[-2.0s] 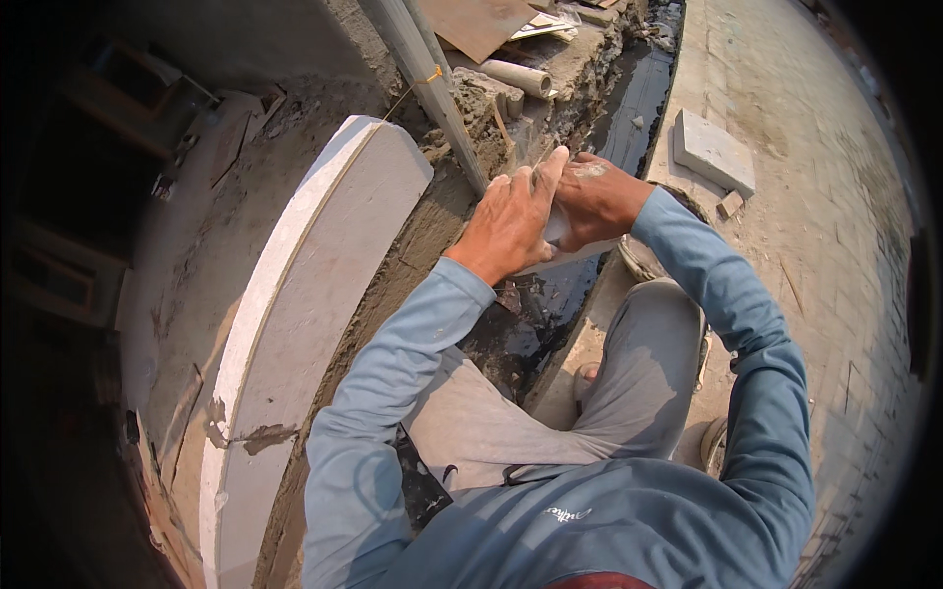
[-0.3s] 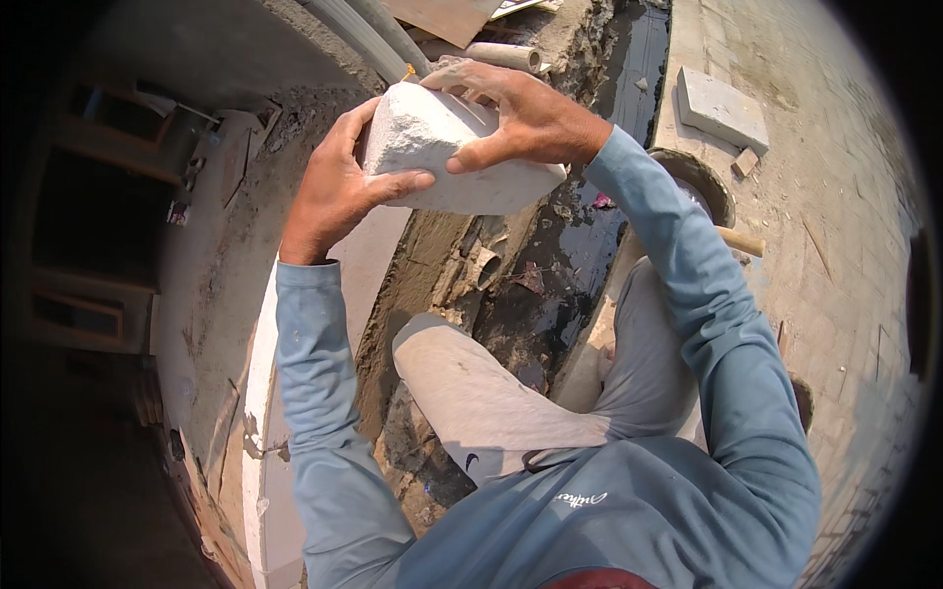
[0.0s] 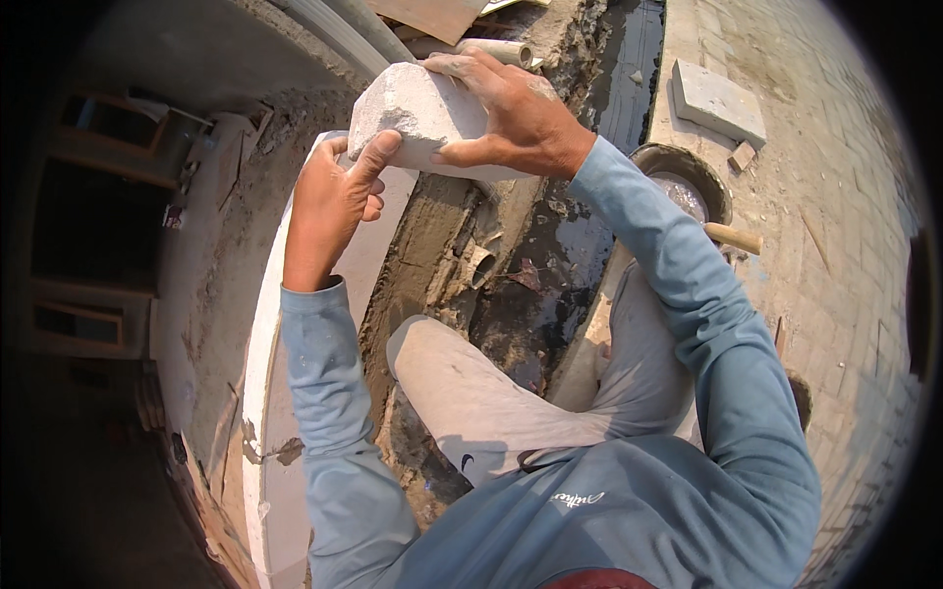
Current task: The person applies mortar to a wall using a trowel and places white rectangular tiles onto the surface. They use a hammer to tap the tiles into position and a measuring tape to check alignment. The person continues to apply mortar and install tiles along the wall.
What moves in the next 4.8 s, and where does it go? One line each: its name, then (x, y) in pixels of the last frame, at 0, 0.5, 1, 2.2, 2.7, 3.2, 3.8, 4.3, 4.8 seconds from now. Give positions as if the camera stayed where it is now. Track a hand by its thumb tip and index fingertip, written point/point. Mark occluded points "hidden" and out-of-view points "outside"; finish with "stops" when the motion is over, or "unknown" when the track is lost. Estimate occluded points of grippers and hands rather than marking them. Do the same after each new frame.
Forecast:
small cut white block: (435, 121) (419, 105) (228, 90) (387, 117) (366, 139) (368, 123) (387, 97) (393, 90) (391, 101)
claw hammer: hidden (714, 276) (714, 276) (714, 276) (714, 276) (714, 273) (461, 28) (376, 60) (380, 61)
left hand: (406, 140)/(363, 144) (365, 123)/(357, 117) (190, 88)/(154, 101) (371, 95)/(351, 72) (358, 125)/(340, 97) (331, 103)/(332, 97) (340, 84)/(350, 79) (347, 84)/(354, 83) (346, 92)/(352, 86)
right hand: (441, 157)/(431, 65) (444, 175)/(399, 140) (752, 304)/(757, 296) (741, 339)/(741, 336) (717, 326)/(732, 312) (745, 295)/(747, 302) (505, 68)/(510, 71) (384, 81)/(421, 78) (383, 86)/(418, 89)

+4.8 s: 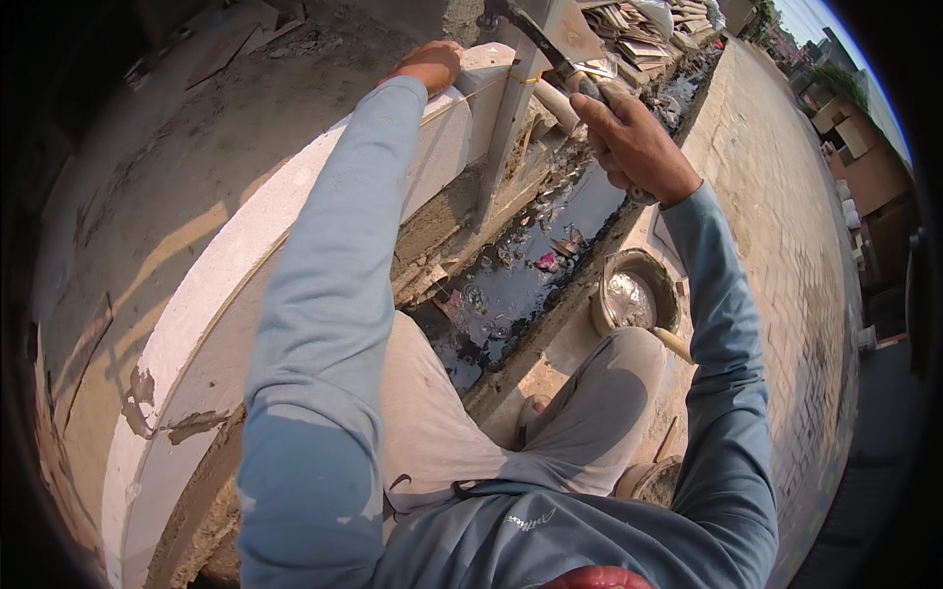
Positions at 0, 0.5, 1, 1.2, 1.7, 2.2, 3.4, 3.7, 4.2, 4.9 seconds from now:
small cut white block: (485, 91) (484, 91) (479, 97) (471, 99) (473, 94) (481, 90) (471, 95) (475, 97) (471, 97) (460, 98)
claw hammer: (563, 68) (585, 78) (595, 140) (572, 132) (596, 132) (573, 81) (558, 76) (614, 116) (567, 155) (565, 146)
left hand: (458, 53)/(458, 52) (459, 59)/(455, 59) (469, 53)/(461, 48) (462, 55)/(454, 52) (457, 49)/(438, 56) (455, 46)/(439, 52) (449, 50)/(437, 52) (460, 51)/(457, 50) (457, 50)/(451, 49) (453, 52)/(440, 56)
right hand: (577, 98)/(591, 123) (598, 117)/(593, 137) (588, 143)/(583, 153) (578, 144)/(574, 154) (584, 144)/(579, 154) (583, 111)/(593, 103) (578, 100)/(584, 89) (606, 146)/(598, 151) (550, 175)/(561, 179) (540, 169)/(549, 167)

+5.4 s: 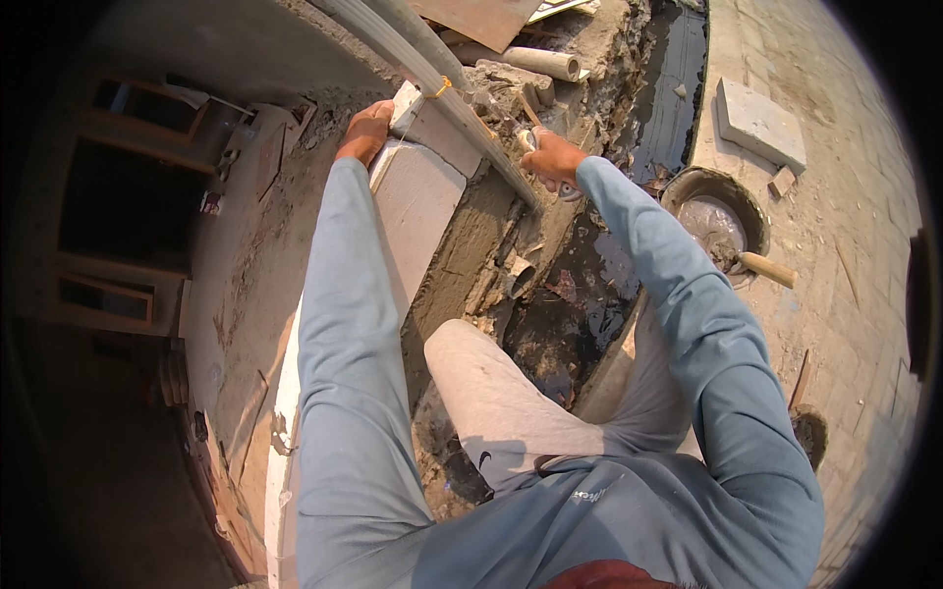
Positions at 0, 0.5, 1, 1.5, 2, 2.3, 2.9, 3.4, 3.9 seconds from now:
claw hammer: (525, 137) (529, 135) (597, 76) (579, 80) (767, 49) (871, 296) (793, 324) hidden hidden
left hand: (389, 105)/(395, 106) (387, 103)/(391, 106) (400, 151)/(379, 140) (356, 131)/(315, 106) (576, 316)/(583, 310) (557, 313)/(567, 301) (487, 256)/(500, 244) (510, 281)/(510, 277) (518, 290)/(514, 284)
right hand: (521, 162)/(529, 151) (518, 154)/(526, 145) (582, 97)/(593, 94) (567, 99)/(580, 96) (763, 74)/(755, 59) (856, 292)/(848, 302) (790, 348)/(793, 352) (539, 89)/(522, 73) (477, 69)/(475, 73)

